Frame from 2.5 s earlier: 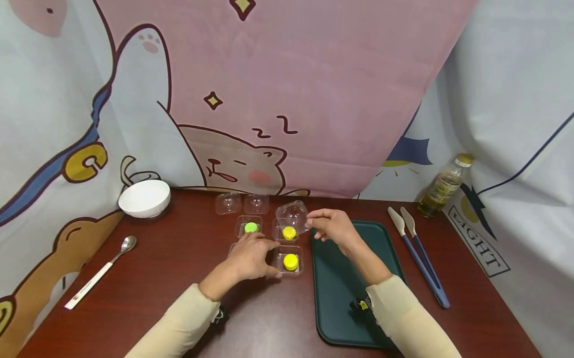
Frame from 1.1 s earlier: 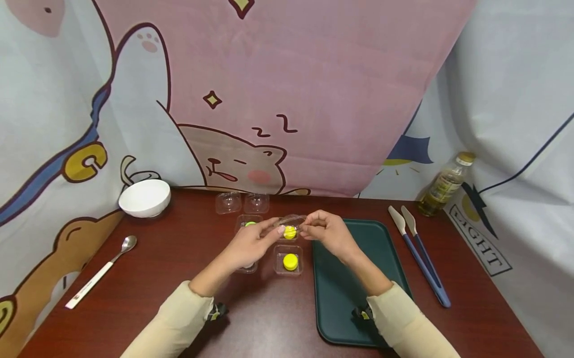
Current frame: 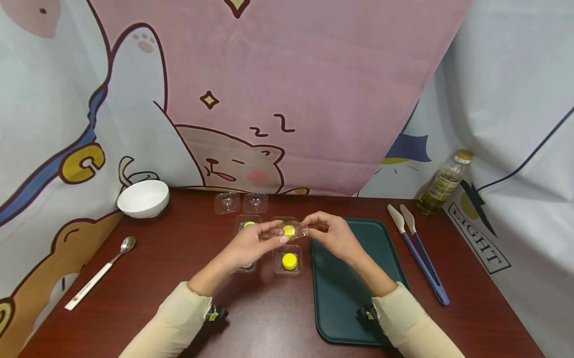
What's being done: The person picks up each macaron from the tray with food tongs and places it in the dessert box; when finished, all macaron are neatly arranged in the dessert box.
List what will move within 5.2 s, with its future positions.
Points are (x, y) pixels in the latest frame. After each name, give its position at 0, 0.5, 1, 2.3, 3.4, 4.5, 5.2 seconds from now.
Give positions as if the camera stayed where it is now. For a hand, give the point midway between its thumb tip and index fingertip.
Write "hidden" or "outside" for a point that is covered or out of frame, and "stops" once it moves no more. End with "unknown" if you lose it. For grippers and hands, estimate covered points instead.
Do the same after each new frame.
clear plastic dessert box lid: (291, 230) (291, 236) (291, 243) (289, 255) stops
left hand: (291, 231) (291, 233) (294, 239) (288, 258) stops
right hand: (309, 228) (309, 234) (308, 243) (303, 258) stops

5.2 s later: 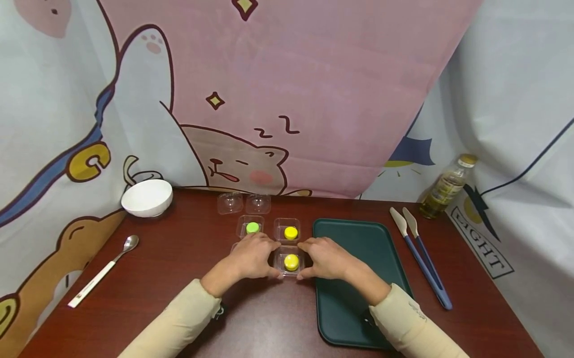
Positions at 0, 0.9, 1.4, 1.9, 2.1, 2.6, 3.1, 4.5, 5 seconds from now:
clear plastic dessert box lid: (231, 204) (231, 204) (231, 204) (231, 204) (231, 204) (231, 202) (230, 202) (285, 210) (287, 211)
left hand: (288, 261) (271, 223) (232, 201) (225, 202) (227, 202) (229, 203) (230, 204) (287, 212) (288, 212)
right hand: (303, 263) (309, 240) (307, 229) (303, 230) (302, 230) (300, 231) (300, 231) (300, 230) (302, 222)

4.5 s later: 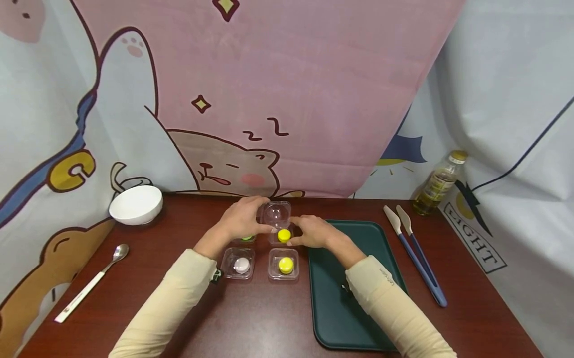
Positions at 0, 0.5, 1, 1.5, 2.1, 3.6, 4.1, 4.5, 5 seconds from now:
clear plastic dessert box lid: (276, 214) (278, 214) (278, 209) (282, 209) (283, 206) (282, 218) (280, 222) (281, 227) (280, 230)
left hand: (279, 215) (280, 214) (281, 209) (285, 207) (284, 209) (281, 218) (279, 223) (280, 227) (279, 229)
right hand: (293, 233) (295, 224) (293, 213) (300, 208) (298, 200) (297, 218) (295, 223) (295, 227) (294, 229)

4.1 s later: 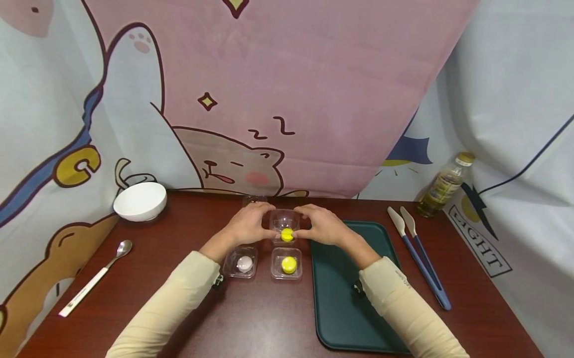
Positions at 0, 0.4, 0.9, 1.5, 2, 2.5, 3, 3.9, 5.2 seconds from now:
left hand: (283, 222) (283, 226) (283, 229) (282, 233) (282, 233) (281, 234) (281, 234) (248, 215) (246, 227)
right hand: (299, 223) (298, 227) (298, 229) (297, 231) (296, 231) (297, 233) (298, 233) (289, 218) (273, 202)

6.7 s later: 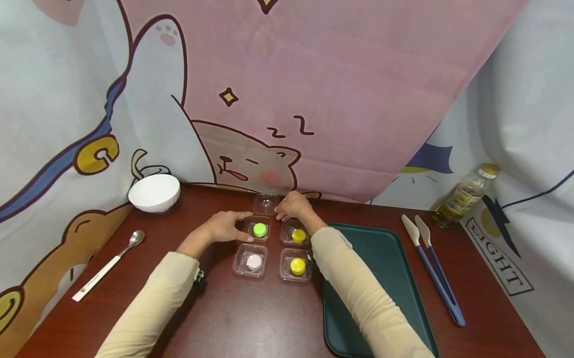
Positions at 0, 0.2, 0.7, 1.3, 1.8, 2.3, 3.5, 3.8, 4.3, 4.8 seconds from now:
clear plastic dessert box lid: (266, 204) (266, 204) (263, 204) (270, 203) (275, 202) (279, 199) (275, 194) (274, 195) (275, 197) (270, 201)
left hand: (259, 226) (259, 226) (259, 226) (259, 226) (258, 226) (259, 226) (269, 196) (269, 195) (272, 201) (265, 201)
right hand: (281, 212) (280, 211) (279, 211) (287, 205) (293, 203) (298, 201) (291, 197) (291, 198) (292, 198) (287, 205)

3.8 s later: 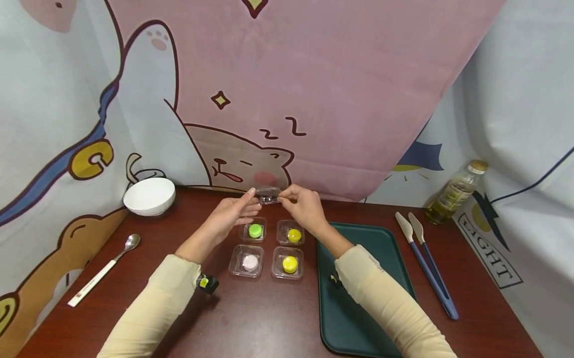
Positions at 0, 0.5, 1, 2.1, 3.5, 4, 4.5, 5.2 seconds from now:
clear plastic dessert box lid: (267, 195) (268, 197) (264, 201) (257, 211) (253, 225) stops
left hand: (263, 196) (266, 201) (259, 201) (256, 208) (251, 225) stops
right hand: (285, 198) (286, 198) (281, 205) (273, 215) (267, 226) (267, 228) stops

